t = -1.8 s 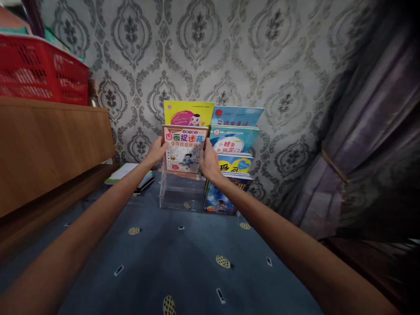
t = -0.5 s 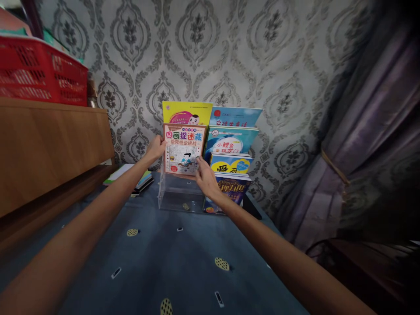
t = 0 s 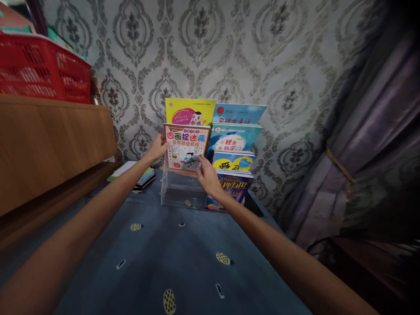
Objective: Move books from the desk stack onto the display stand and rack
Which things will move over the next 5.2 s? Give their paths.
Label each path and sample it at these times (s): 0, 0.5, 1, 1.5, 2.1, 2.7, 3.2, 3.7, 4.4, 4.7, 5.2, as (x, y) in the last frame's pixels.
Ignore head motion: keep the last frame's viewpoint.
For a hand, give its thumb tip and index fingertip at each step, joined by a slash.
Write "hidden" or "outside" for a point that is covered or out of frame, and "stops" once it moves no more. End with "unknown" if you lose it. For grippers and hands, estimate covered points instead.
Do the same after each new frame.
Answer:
thin white manual booklet: (124, 169) (124, 169) (131, 169) (130, 172) (130, 227) (156, 252) (163, 257) (172, 260) stops
left hand: (167, 143)/(167, 140) (156, 156)/(156, 152) (136, 187)/(138, 173) (130, 183)/(133, 181) (145, 241)/(141, 249) (166, 265)/(173, 247) (163, 252)/(175, 239) (174, 258)/(186, 259) (176, 251)/(176, 234) (172, 250)/(165, 229) (170, 251)/(184, 239)
right hand: (198, 168)/(195, 155) (195, 180)/(190, 166) (190, 229)/(185, 218) (189, 230)/(183, 221) (188, 230)/(181, 226) (178, 249)/(171, 240) (178, 247)/(176, 253) (181, 243)/(171, 235) (186, 238)/(178, 228) (186, 238)/(179, 228) (190, 234)/(181, 223)

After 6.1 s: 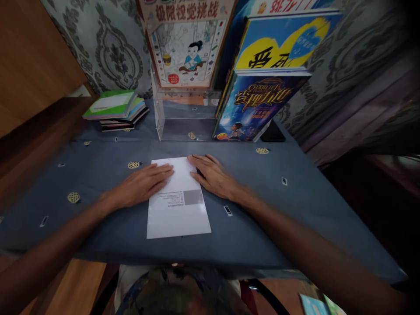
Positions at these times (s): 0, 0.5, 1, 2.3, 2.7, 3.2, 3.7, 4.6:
thin white manual booklet: (176, 194) (176, 193) (176, 194) (171, 174) (174, 173) (171, 175) (170, 175) (176, 180)
left hand: (167, 185)/(176, 175) (144, 210)/(160, 197) (131, 252)/(154, 237) (160, 201)/(166, 192) (156, 196)/(158, 172) (159, 196)/(157, 172) (184, 185)/(180, 164) (158, 187)/(160, 171)
right hand: (192, 173)/(186, 159) (191, 172)/(184, 162) (191, 173)/(184, 162) (194, 174)/(198, 180) (135, 194)/(141, 169) (179, 166)/(184, 150) (187, 165)/(188, 152) (172, 216)/(162, 202)

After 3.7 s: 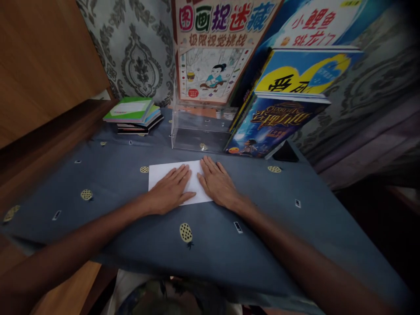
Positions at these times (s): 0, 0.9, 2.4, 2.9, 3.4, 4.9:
thin white manual booklet: (180, 183) (187, 189) (194, 195) (191, 197) (189, 197) (184, 197)
left hand: (195, 194)/(191, 173) (168, 193)/(171, 177) (174, 194)/(179, 194) (180, 199)/(181, 192) (207, 185)/(214, 174) (172, 171)/(181, 153)
right hand: (198, 174)/(199, 161) (181, 225)/(172, 209) (222, 177)/(216, 165) (215, 185)/(209, 182) (213, 187)/(210, 173) (162, 228)/(152, 219)

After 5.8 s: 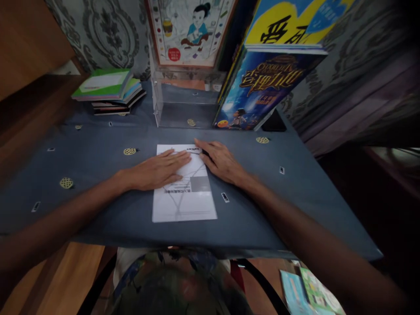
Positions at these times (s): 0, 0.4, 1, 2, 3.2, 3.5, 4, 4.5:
thin white manual booklet: (182, 179) (193, 185) (173, 170) (174, 183) (171, 176) stops
left hand: (180, 174)/(190, 157) (202, 195)/(214, 177) (201, 178)/(206, 162) (154, 166)/(156, 161) (155, 173)/(159, 157) (156, 202)/(167, 179) (169, 163)/(172, 148) (168, 162)/(171, 147)
right hand: (200, 155)/(192, 141) (202, 151)/(193, 143) (218, 137)/(205, 129) (184, 189)/(176, 171) (173, 165)/(177, 145) (173, 165)/(177, 145) (174, 167)/(169, 149) (189, 250)/(174, 217)

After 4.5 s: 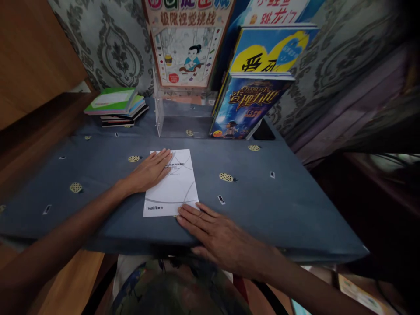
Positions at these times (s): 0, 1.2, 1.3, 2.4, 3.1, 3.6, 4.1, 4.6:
thin white manual booklet: (171, 180) (152, 180) (150, 180) (144, 175) (147, 176) (146, 176) (155, 169) (167, 161)
left hand: (169, 168)/(172, 155) (159, 159)/(165, 156) (161, 159)/(166, 156) (172, 166)/(173, 170) (172, 163)/(173, 167) (172, 163)/(173, 168) (163, 159)/(169, 155) (169, 189)/(178, 171)
right hand: (188, 247)/(175, 217) (159, 271)/(142, 233) (146, 268)/(129, 234) (197, 149)/(188, 148) (196, 150)/(188, 148) (192, 156)/(184, 151) (179, 164)/(175, 155) (177, 151)/(176, 143)

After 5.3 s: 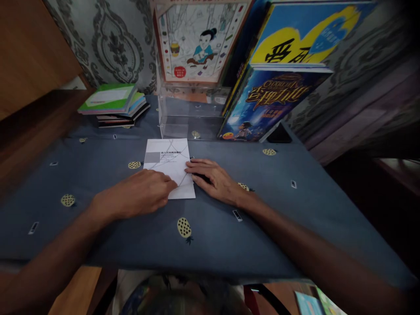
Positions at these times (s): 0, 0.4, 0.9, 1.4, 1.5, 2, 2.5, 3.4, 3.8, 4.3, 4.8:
left hand: (165, 195)/(169, 196) (176, 191)/(174, 190) (182, 191)/(181, 195) (178, 186)/(178, 191) (178, 186)/(178, 192) (158, 157)/(159, 155) (153, 153)/(156, 147) (148, 172)/(160, 173) (146, 173)/(167, 169) (166, 157)/(170, 149) (166, 157)/(169, 148)
right hand: (192, 177)/(182, 171) (192, 177)/(182, 173) (192, 178)/(183, 173) (192, 178)/(183, 173) (192, 177)/(183, 172) (189, 181)/(181, 174) (186, 194)/(179, 176) (197, 164)/(181, 158) (196, 163)/(184, 157) (188, 163)/(180, 157) (184, 159)/(183, 145)

